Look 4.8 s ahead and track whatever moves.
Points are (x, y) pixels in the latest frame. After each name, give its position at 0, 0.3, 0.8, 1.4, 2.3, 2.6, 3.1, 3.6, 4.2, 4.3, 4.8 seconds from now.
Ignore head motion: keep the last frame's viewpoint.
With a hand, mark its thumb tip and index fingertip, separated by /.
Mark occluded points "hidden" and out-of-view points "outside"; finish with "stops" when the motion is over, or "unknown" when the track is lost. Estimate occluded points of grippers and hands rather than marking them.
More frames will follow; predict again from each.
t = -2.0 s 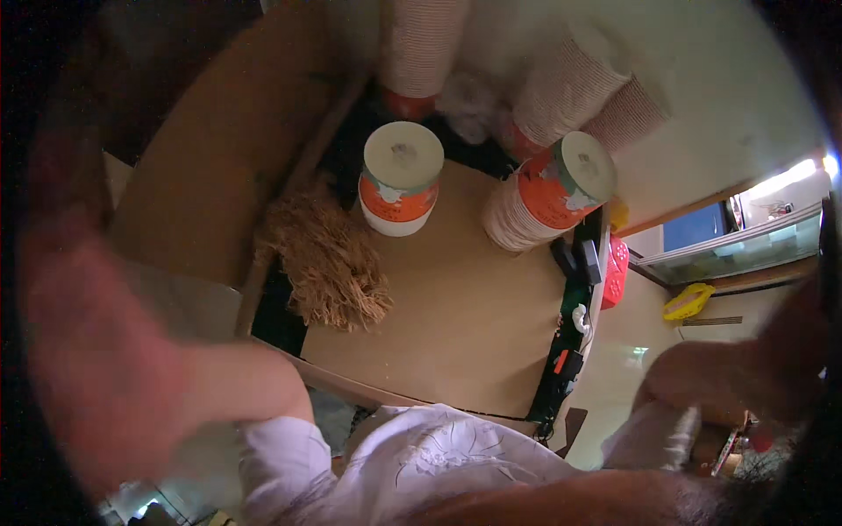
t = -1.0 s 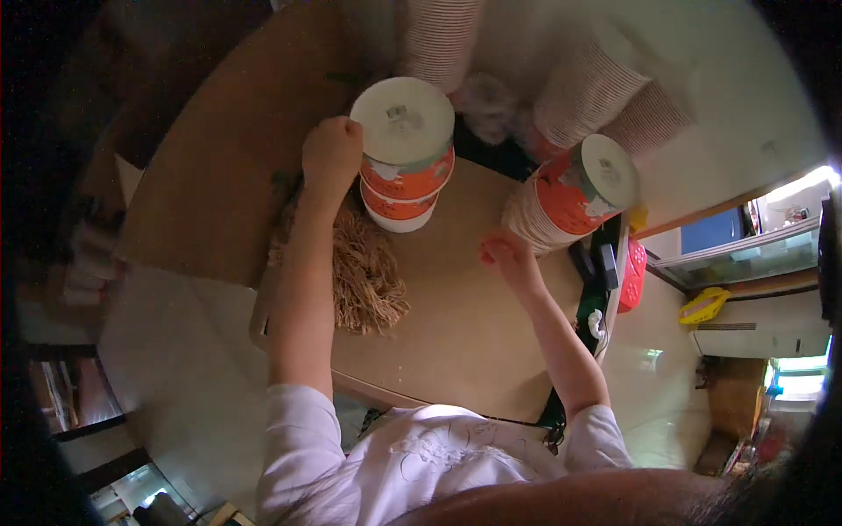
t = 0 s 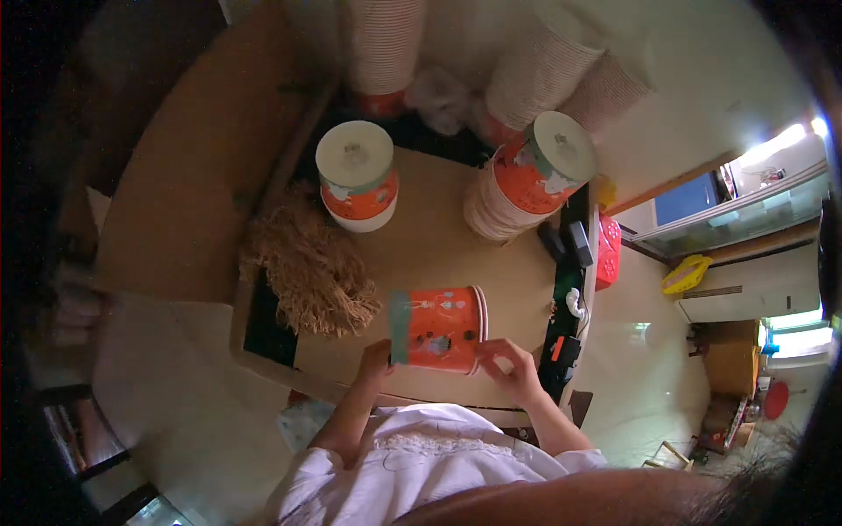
orange and green paper bucket: (435, 329) (433, 332) hidden hidden (503, 395) (503, 395) (503, 395) (517, 372) (299, 359) (303, 354) (308, 355)
orange and green paper bucket: (484, 326) (483, 330) (456, 323) (472, 331) (504, 342) (514, 308) (443, 255) stops
left hand: (397, 341)/(396, 353) (414, 347)/(413, 352) (422, 337)/(409, 335) (426, 330)/(419, 327) (377, 375)/(375, 373) (368, 368)/(368, 366) (373, 364)/(372, 360) (397, 367)/(381, 351) (268, 392)/(262, 377) (270, 387)/(264, 371) (276, 383)/(270, 367)
right hand: (490, 359)/(486, 350) (477, 370)/(480, 367) (469, 363)/(473, 356) (509, 321)/(516, 317) (542, 326)/(545, 322) (562, 303)/(564, 297) (483, 260)/(486, 252) (525, 340)/(521, 337) (395, 404)/(376, 389) (387, 403)/(366, 389) (450, 376)/(447, 358)

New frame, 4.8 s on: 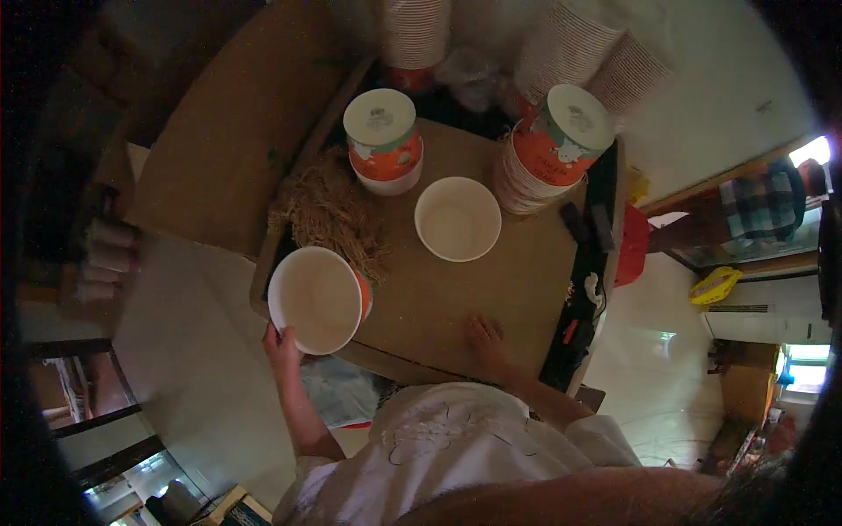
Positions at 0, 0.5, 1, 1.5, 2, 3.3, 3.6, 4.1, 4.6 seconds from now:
orange and green paper bucket: (318, 300) (354, 299) (437, 301) (430, 295) (453, 313) (446, 319) (446, 319) (457, 305) (457, 304)
left hand: (286, 328)/(283, 312) (315, 319)/(313, 305) (388, 308)/(388, 298) (380, 301)/(381, 294) (408, 310)/(410, 299) (369, 278)/(368, 273) (365, 269)/(363, 268) (333, 253)/(329, 246) (328, 251)/(330, 254)
right hand: (460, 347)/(460, 328) (430, 339)/(419, 318) (500, 363)/(506, 339) (453, 367)/(447, 348) (503, 350)/(518, 331) (521, 314)/(530, 297) (539, 291)/(549, 278) (496, 301)/(499, 291) (515, 301)/(517, 293)

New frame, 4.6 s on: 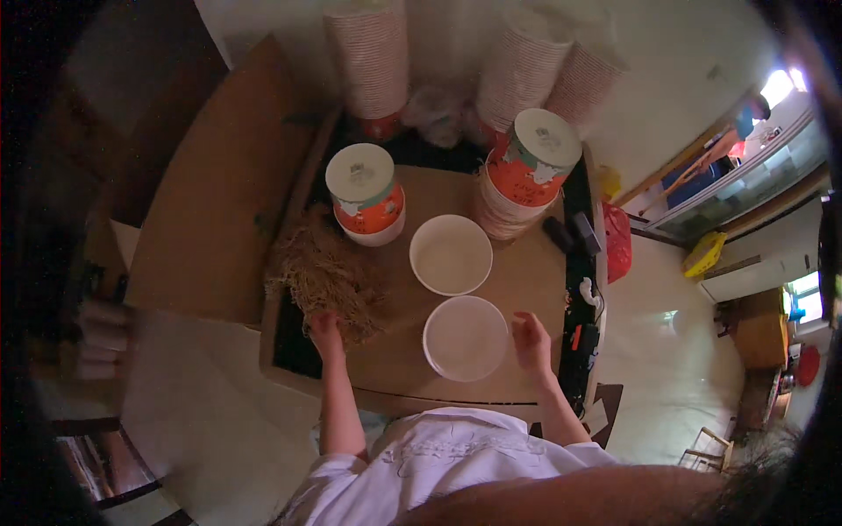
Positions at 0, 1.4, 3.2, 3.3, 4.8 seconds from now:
orange and green paper bucket: (466, 338) (466, 338) (434, 356) (434, 356) (450, 354)
piece of brown twine: hidden (547, 283) (547, 344) (544, 344) (549, 319)
left hand: (331, 310)/(333, 312) (440, 405)/(436, 411) (407, 326)/(405, 322) (406, 325)/(404, 321) (423, 324)/(422, 323)
right hand: (519, 323)/(518, 315) (560, 276)/(557, 272) (513, 366)/(505, 343) (505, 376)/(494, 354) (557, 316)/(572, 293)

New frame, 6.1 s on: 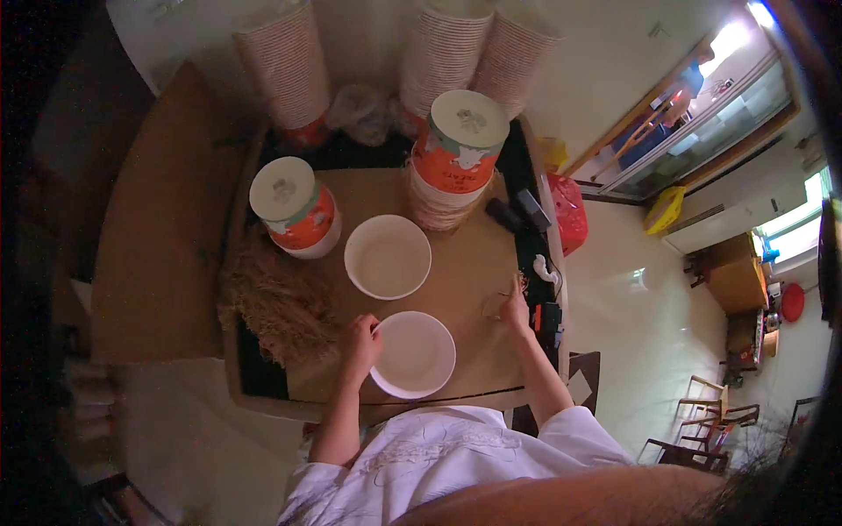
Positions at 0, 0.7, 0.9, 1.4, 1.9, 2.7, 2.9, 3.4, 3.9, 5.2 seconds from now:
orange and green paper bucket: (412, 354) (410, 354) (411, 354) (410, 353) (418, 351) (421, 355) (421, 355) (421, 355) (422, 353) (441, 341)
piece of brown twine: (489, 304) (499, 299) (528, 298) (456, 319) (399, 339) (398, 341) (396, 343) (390, 338) (393, 332) (405, 333)
left hand: (378, 330)/(375, 328) (377, 333)/(373, 329) (378, 337)/(373, 328) (377, 331)/(376, 324) (372, 328)/(373, 325) (393, 349)/(394, 340) (390, 344)/(389, 343) (383, 335)/(377, 341) (379, 333)/(385, 326) (392, 338)/(394, 330)
right hand: (507, 291)/(519, 273) (509, 280)/(521, 261) (547, 287)/(548, 268) (413, 346)/(411, 345) (400, 341)/(396, 338) (403, 344)/(403, 346) (401, 346)/(403, 347) (396, 341)/(397, 342) (397, 334)/(399, 334) (410, 335)/(411, 336)

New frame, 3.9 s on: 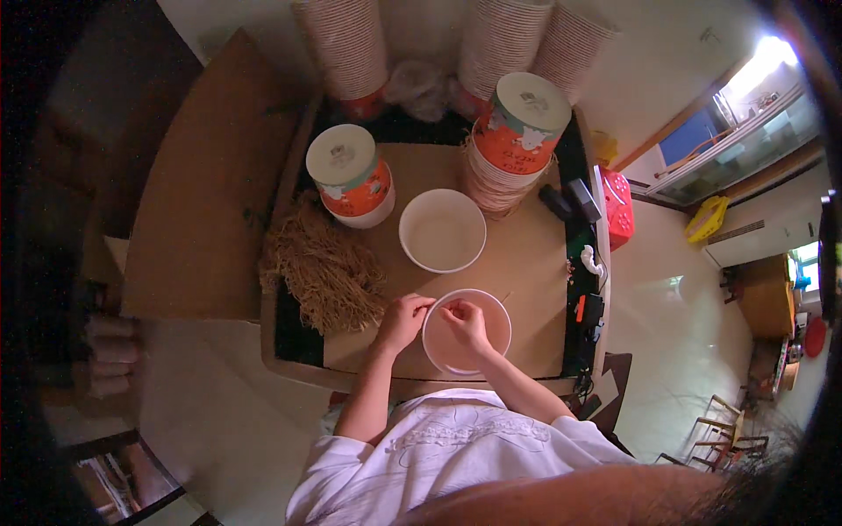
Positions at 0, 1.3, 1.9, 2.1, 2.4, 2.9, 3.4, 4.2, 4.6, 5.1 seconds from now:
orange and green paper bucket: (467, 331) (486, 321) (486, 322) (486, 322) (486, 322) (486, 322) (486, 322) (483, 322) (492, 331) (486, 355)
piece of brown twine: (439, 308) (451, 310) (451, 315) (449, 313) (449, 313) (450, 311) (449, 310) (430, 343) (449, 311) (467, 310)
left hand: (426, 307)/(433, 301) (438, 314)/(440, 306) (449, 319)/(450, 316) (445, 309)/(441, 317) (444, 311)/(441, 318) (444, 315)/(442, 313) (437, 317)/(437, 310) (431, 314)/(432, 311) (446, 312)/(445, 312) (462, 306)/(462, 305)
right hand: (443, 310)/(445, 310) (456, 313)/(457, 314) (461, 315)/(458, 316) (454, 319)/(453, 315) (455, 317)/(455, 317) (456, 315)/(455, 315) (455, 314)/(457, 313) (429, 383)/(425, 371) (450, 308)/(454, 303) (471, 307)/(471, 303)

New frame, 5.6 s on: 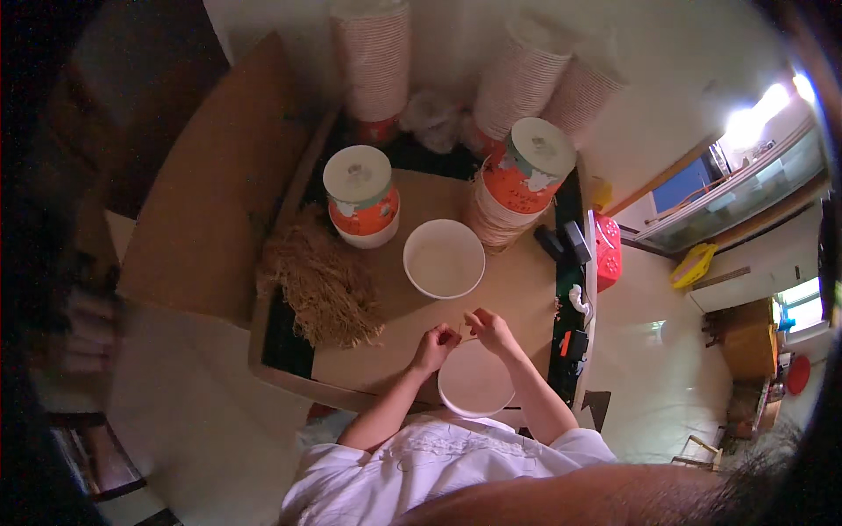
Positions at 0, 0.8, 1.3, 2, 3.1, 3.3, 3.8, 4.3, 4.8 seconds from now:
right hand: (469, 316)/(471, 324) (463, 330)/(462, 329) (468, 330)/(465, 330) (469, 330)/(467, 329) (467, 339)/(465, 336) (469, 337)/(468, 335) (462, 340)/(465, 339) stops

